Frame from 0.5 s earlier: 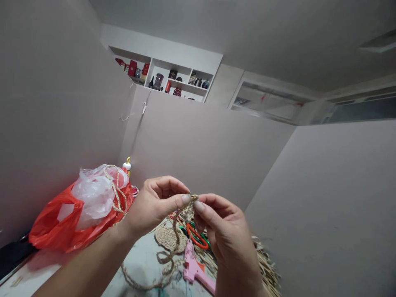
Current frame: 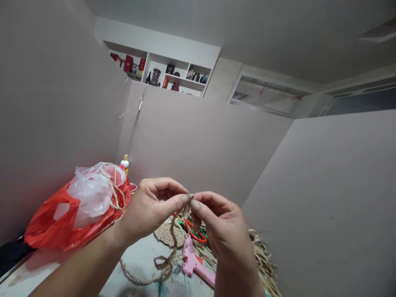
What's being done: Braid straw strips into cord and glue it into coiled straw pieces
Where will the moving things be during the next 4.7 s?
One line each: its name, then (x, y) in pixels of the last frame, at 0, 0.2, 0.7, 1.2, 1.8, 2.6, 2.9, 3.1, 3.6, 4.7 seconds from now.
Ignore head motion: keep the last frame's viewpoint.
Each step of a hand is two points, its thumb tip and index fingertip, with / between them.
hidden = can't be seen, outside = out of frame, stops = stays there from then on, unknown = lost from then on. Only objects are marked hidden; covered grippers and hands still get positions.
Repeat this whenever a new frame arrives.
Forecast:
braided straw cord: (173, 234) (175, 236) (176, 237) (174, 238) (174, 239) (181, 247) (186, 258) (184, 254) (182, 248) (175, 236)
left hand: (191, 197)/(190, 199) (191, 199)/(191, 201) (192, 198)/(192, 200) (190, 195)/(193, 199) (192, 200)/(197, 193) (204, 219)/(193, 196) (213, 231)/(199, 206) (207, 222)/(194, 202) (204, 213)/(197, 198) (195, 200)/(194, 199)
right hand: (192, 202)/(191, 203) (190, 204)/(192, 205) (193, 205)/(193, 207) (190, 200)/(188, 201) (193, 198)/(191, 194) (210, 211)/(204, 206) (217, 217)/(212, 220) (231, 215)/(205, 195) (202, 209)/(202, 205) (228, 188)/(209, 181)

